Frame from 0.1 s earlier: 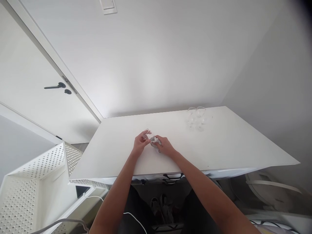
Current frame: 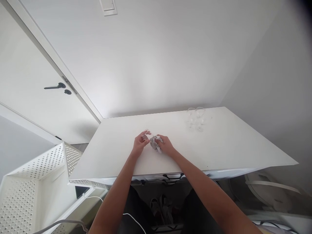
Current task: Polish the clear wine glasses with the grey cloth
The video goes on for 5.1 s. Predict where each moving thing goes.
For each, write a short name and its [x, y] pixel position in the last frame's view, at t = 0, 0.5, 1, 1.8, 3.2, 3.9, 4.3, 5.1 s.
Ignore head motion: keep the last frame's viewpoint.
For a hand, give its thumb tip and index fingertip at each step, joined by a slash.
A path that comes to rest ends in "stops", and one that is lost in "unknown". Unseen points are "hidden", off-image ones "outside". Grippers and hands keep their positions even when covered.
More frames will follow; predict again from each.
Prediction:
grey cloth: [156, 143] [158, 140] [163, 139] [156, 149] [158, 143] stops
clear wine glass: [147, 136] [148, 137] [146, 136] [143, 136] [141, 134] [148, 136] [148, 136] [140, 137]
left hand: [150, 140]/[149, 131] [153, 142]/[151, 134] [150, 139]/[147, 132] [140, 132]/[144, 128] [140, 133]/[141, 127] [151, 141]/[148, 132] [151, 141]/[148, 132] [136, 132]/[143, 129]
right hand: [156, 138]/[156, 142] [157, 137]/[157, 138] [161, 135]/[162, 139] [151, 148]/[148, 144] [157, 140]/[157, 140] [155, 141]/[157, 142] [156, 141]/[157, 142] [157, 143]/[152, 140]

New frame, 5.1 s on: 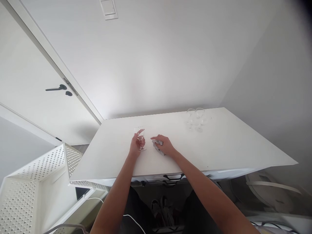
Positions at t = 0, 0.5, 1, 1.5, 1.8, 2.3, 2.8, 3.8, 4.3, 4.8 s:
grey cloth: [158, 146] [160, 151] [158, 151] [179, 136] [180, 133] [170, 141] [159, 150] [159, 150] [155, 147] [158, 150]
clear wine glass: [140, 137] [149, 137] [156, 140] [176, 128] [179, 123] [180, 119] stops
left hand: [136, 132]/[143, 130] [151, 141]/[148, 133] [152, 146]/[153, 136] [151, 140]/[152, 141] [151, 140]/[152, 143] [151, 139]/[151, 144] [154, 143]/[148, 148] [154, 143]/[147, 148] [153, 142]/[146, 147] [152, 141]/[147, 148]
right hand: [157, 144]/[152, 141] [156, 147]/[154, 138] [153, 144]/[155, 140] [171, 129]/[177, 126] [174, 122]/[181, 120] [176, 121]/[184, 120] [155, 147]/[158, 148] [155, 146]/[157, 147] [153, 146]/[153, 143] [183, 117]/[183, 117]

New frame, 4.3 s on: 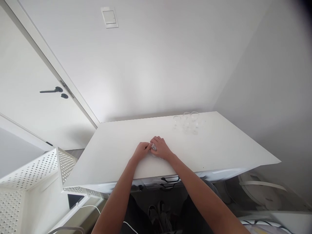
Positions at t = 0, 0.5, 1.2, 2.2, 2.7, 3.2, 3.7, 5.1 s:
bunch of clear wine glasses: [192, 122] [192, 122] [192, 122] [189, 126] [186, 126] [182, 126] [178, 126] [151, 127]
right hand: [152, 148]/[152, 145] [180, 119]/[180, 119] [188, 108]/[190, 113] [188, 126]/[184, 122] [183, 128]/[180, 120] unknown

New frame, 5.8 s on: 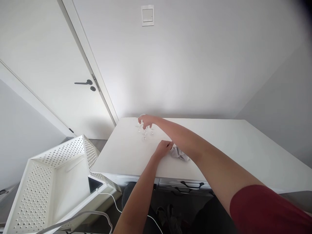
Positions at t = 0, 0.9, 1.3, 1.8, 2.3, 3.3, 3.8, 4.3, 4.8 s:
grey cloth: [179, 153] [179, 153] [179, 153] [180, 160] [175, 153] [179, 153] [177, 149] [174, 151] [175, 162]
left hand: [172, 144]/[166, 148] [173, 141]/[168, 149] [174, 141]/[168, 149] [174, 144]/[172, 152] [173, 149]/[170, 152] [169, 150]/[166, 147] [167, 149]/[166, 142] [169, 148]/[168, 149] [173, 150]/[171, 154]
right hand: [144, 131]/[141, 124] [140, 125]/[139, 114] [173, 131]/[171, 132] [182, 156]/[180, 156] [184, 155]/[178, 143] [194, 145]/[190, 143] [193, 147]/[190, 140] [182, 150]/[183, 150] [183, 163]/[181, 156]

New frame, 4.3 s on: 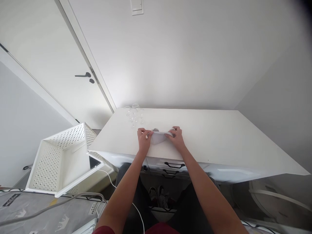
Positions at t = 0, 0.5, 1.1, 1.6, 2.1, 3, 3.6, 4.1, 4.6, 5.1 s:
grey cloth: [159, 136] [157, 144] [175, 136] [178, 131] [177, 131] [175, 132] [176, 132] [178, 133] [176, 133] [178, 132]
clear wine glass: hidden hidden hidden [132, 119] [167, 128] [169, 129] [170, 130] [171, 131] [170, 131] [172, 130]
left hand: [152, 132]/[152, 133] [154, 134]/[153, 137] [135, 125]/[131, 126] [138, 120]/[132, 119] [166, 133]/[163, 127] [163, 131]/[164, 131] [161, 131]/[160, 135] [160, 132]/[161, 135] [159, 132]/[160, 135] [165, 135]/[163, 137]
right hand: [165, 135]/[167, 135] [162, 144]/[161, 139] [178, 131]/[176, 129] [185, 127]/[184, 124] unknown

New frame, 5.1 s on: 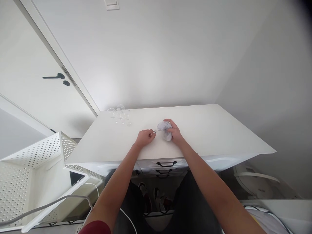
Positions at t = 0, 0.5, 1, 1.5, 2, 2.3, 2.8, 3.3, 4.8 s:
grey cloth: [166, 130] [162, 130] [163, 135] [162, 132] [164, 131] [163, 133] [162, 124] [162, 134] [162, 130]
right hand: [168, 131]/[165, 122] [168, 128]/[163, 122] [165, 126]/[160, 125] [167, 125]/[162, 124] [170, 122]/[162, 125] [168, 123]/[162, 125] [162, 131]/[159, 125] [163, 127]/[160, 130] [163, 125]/[163, 129]

